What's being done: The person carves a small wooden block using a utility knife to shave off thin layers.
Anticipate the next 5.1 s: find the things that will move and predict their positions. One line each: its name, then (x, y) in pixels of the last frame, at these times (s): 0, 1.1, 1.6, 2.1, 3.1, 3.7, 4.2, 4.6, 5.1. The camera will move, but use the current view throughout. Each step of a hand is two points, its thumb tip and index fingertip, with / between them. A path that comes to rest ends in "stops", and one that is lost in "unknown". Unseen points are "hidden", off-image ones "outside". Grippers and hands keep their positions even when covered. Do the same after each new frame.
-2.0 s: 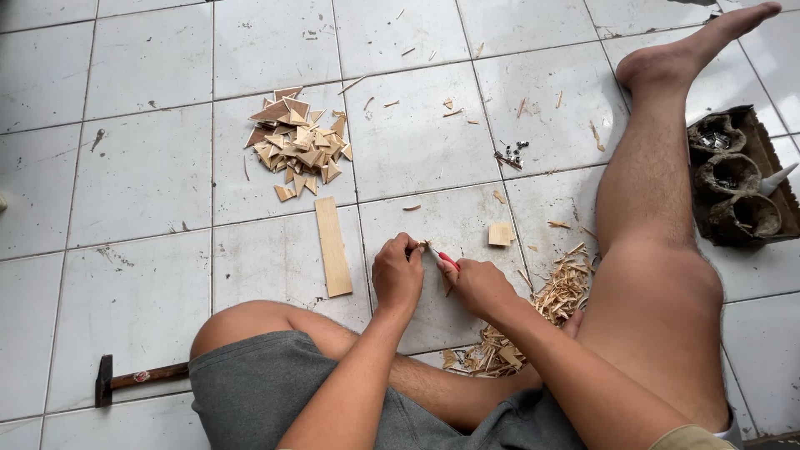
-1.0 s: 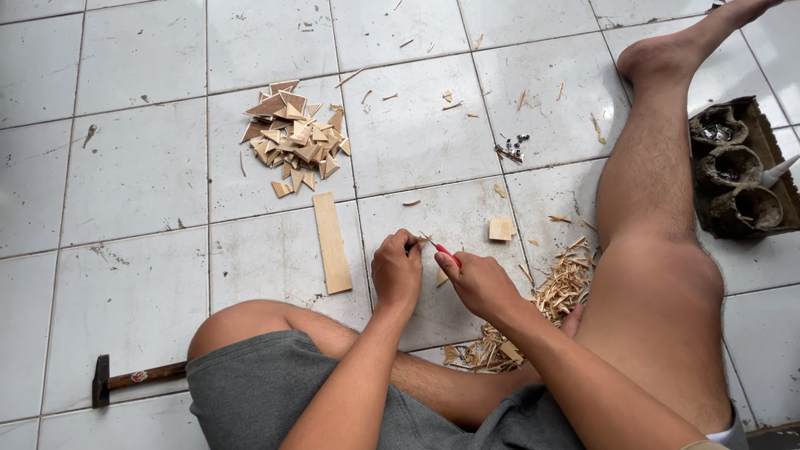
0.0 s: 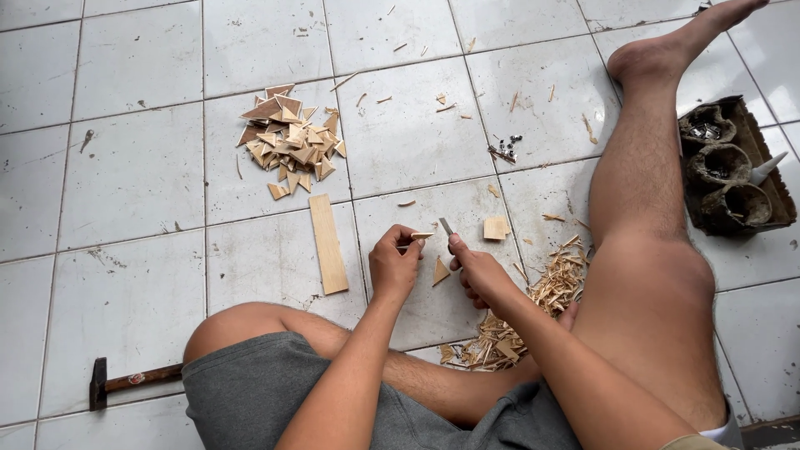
red utility knife: (455, 241) (449, 266) (448, 268) (446, 270) (444, 265) (443, 264) (455, 253) (452, 224) (464, 218)
small triangular wood piece: (420, 235) (420, 246) (420, 247) (419, 247) (418, 246) (419, 246) (413, 242) (431, 243) (353, 180)
left hand: (419, 243)/(419, 241) (415, 249)/(423, 258) (414, 250)/(422, 258) (411, 251)/(419, 257) (412, 251)/(420, 257) (413, 252)/(421, 258) (404, 240)/(418, 255) (429, 243)/(435, 261) (350, 208)/(333, 197)
right hand: (456, 235)/(455, 270) (447, 269)/(462, 291) (445, 274)/(461, 292) (443, 275)/(463, 290) (438, 266)/(453, 292) (437, 267)/(451, 294) (447, 265)/(461, 287) (435, 243)/(442, 249) (450, 228)/(456, 239)

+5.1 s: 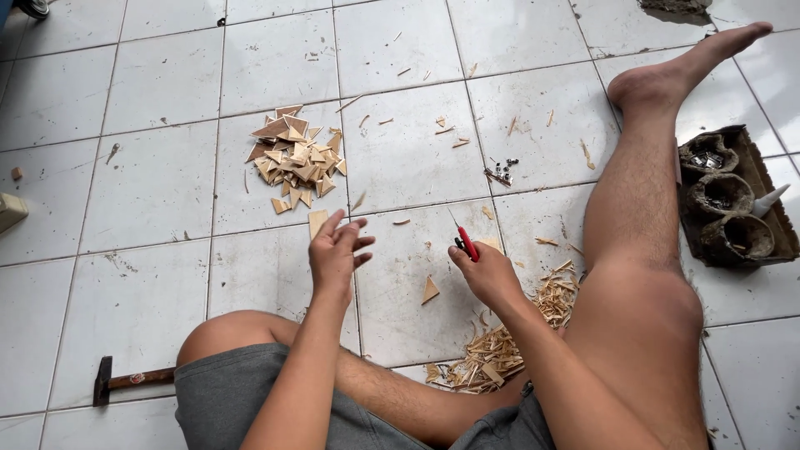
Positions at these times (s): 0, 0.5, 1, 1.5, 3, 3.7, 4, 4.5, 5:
red utility knife: (466, 241) (434, 280) (434, 271) (440, 262) (439, 301) (436, 300) (437, 298) (438, 297) (449, 288)
small triangular wood piece: (430, 290) (421, 294) (413, 298) (405, 289) (408, 280) (409, 286) (412, 285) (408, 283) (401, 273)
left hand: (354, 228)/(340, 216) (415, 274)/(419, 263) (415, 305)/(414, 290) (406, 275)/(417, 291) (407, 280)/(408, 292) (405, 278)/(403, 293) (406, 278)/(402, 292) (404, 278)/(405, 289) (399, 269)/(395, 284)
right hand: (452, 251)/(458, 262) (426, 294)/(438, 281) (423, 297)/(433, 279) (422, 282)/(433, 278) (435, 306)/(451, 319) (433, 305)/(449, 315) (434, 303)/(449, 315) (435, 300)/(448, 318) (445, 292)/(459, 306)

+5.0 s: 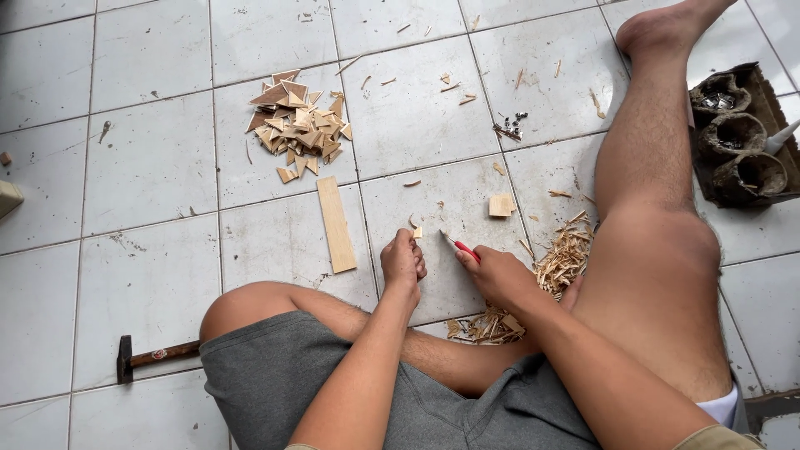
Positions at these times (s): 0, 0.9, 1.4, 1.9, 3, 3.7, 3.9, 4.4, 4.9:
red utility knife: (462, 249) (495, 209) (481, 219) (462, 227) (458, 265) (452, 262) stops
small triangular wood piece: (418, 233) (441, 233) (456, 251) (441, 241) (428, 244) stops
left hand: (411, 233)/(408, 248) (460, 234)/(446, 233) (468, 260)/(436, 223) (439, 238)/(446, 250) (420, 244)/(427, 254) stops
right hand: (460, 252)/(473, 266) (481, 211)/(482, 226) (460, 243)/(463, 239) (455, 251)/(453, 258) (454, 270)/(468, 284) (449, 264)/(461, 283) (444, 261)/(458, 282) (446, 265)/(460, 291) (448, 264)/(466, 289)

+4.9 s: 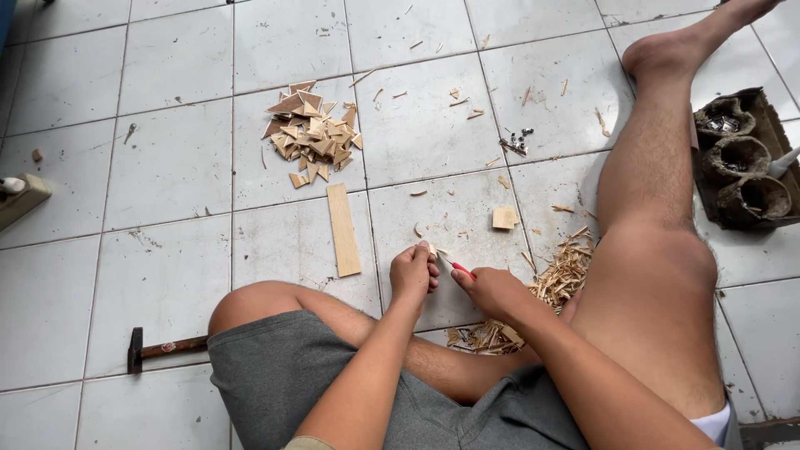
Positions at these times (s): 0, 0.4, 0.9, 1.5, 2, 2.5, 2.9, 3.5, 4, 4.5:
red utility knife: (459, 267) (493, 230) (513, 203) (546, 205) (531, 206) (488, 223) (493, 215) (461, 241) (458, 244) (487, 278)
small square wood block: (504, 219) (504, 219) (504, 219) (518, 225) (514, 220) (466, 229) (453, 237) (456, 240) (456, 236) (451, 236)
left hand: (423, 249)/(434, 261) (428, 253)/(432, 260) (426, 206)/(401, 185) (534, 277)/(502, 231) (462, 269)/(467, 262) (427, 240)/(425, 225) (438, 248)/(448, 228) (444, 241)/(442, 245) (438, 242)/(442, 248) (439, 237)/(440, 239)
right hand: (455, 270)/(472, 296) (487, 235)/(492, 260) (514, 205)/(506, 236) (531, 229)/(540, 208) (522, 237)/(531, 210) (464, 246)/(479, 229) (485, 217)/(482, 237) (462, 251)/(472, 262) (456, 254)/(472, 265) (480, 286)/(492, 305)

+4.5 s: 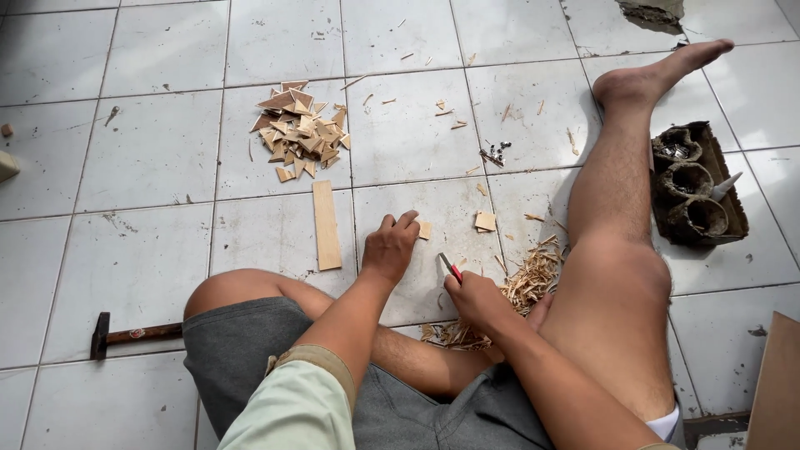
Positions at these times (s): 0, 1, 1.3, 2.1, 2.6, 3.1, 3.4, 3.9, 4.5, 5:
red utility knife: (455, 271) (450, 232) (433, 234) (430, 237) (454, 264) (460, 237) (448, 238) (463, 236) (440, 250) (431, 258)
small square wood block: (422, 230) (426, 230) (428, 228) (428, 230) (424, 220) (432, 254) (429, 259) (411, 244) stops
left hand: (411, 232)/(412, 233) (419, 237)/(418, 236) (417, 236)/(420, 239) (417, 237)/(415, 242) (414, 227)/(414, 229) (418, 249)/(428, 245) (423, 263)/(423, 257) (414, 245)/(413, 242) (408, 246)/(406, 244) (405, 247)/(404, 245)
right hand: (448, 278)/(458, 298) (442, 236)/(445, 252) (432, 242)/(444, 251) (429, 244)/(441, 257) (450, 275)/(465, 286) (442, 253)/(446, 248) (436, 258)/(444, 258) (445, 260)/(454, 262) (431, 258)/(437, 267) (428, 265)/(440, 274)

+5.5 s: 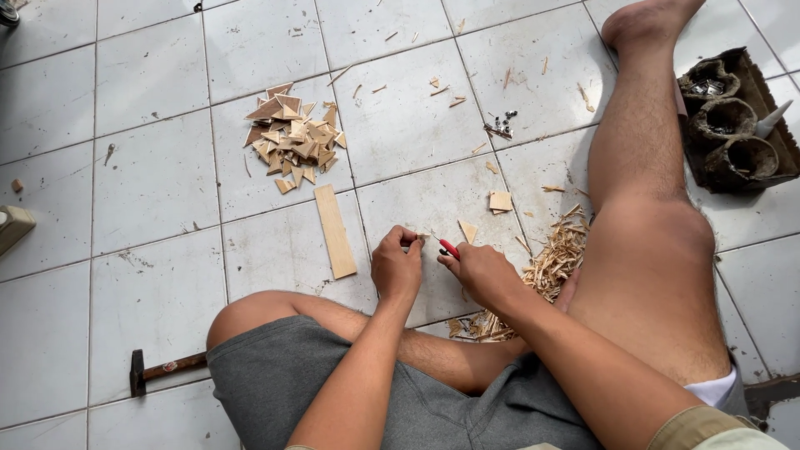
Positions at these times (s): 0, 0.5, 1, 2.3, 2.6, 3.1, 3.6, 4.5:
red utility knife: (449, 249) (471, 223) (447, 242) (435, 251) (458, 226) (453, 228) (442, 261) (439, 265)
left hand: (415, 248)/(414, 247) (437, 247)/(433, 242) (410, 246)/(413, 258) (402, 242)/(399, 259) (420, 242)/(435, 257) (419, 241)/(426, 253) (404, 246)/(413, 254) (404, 251)/(412, 256)
right hand: (445, 266)/(463, 275) (453, 240)/(455, 243) (439, 245)/(449, 256) (429, 252)/(444, 264) (436, 242)/(443, 246) (441, 243)/(449, 254) (439, 265)/(450, 275) (438, 267)/(450, 282)

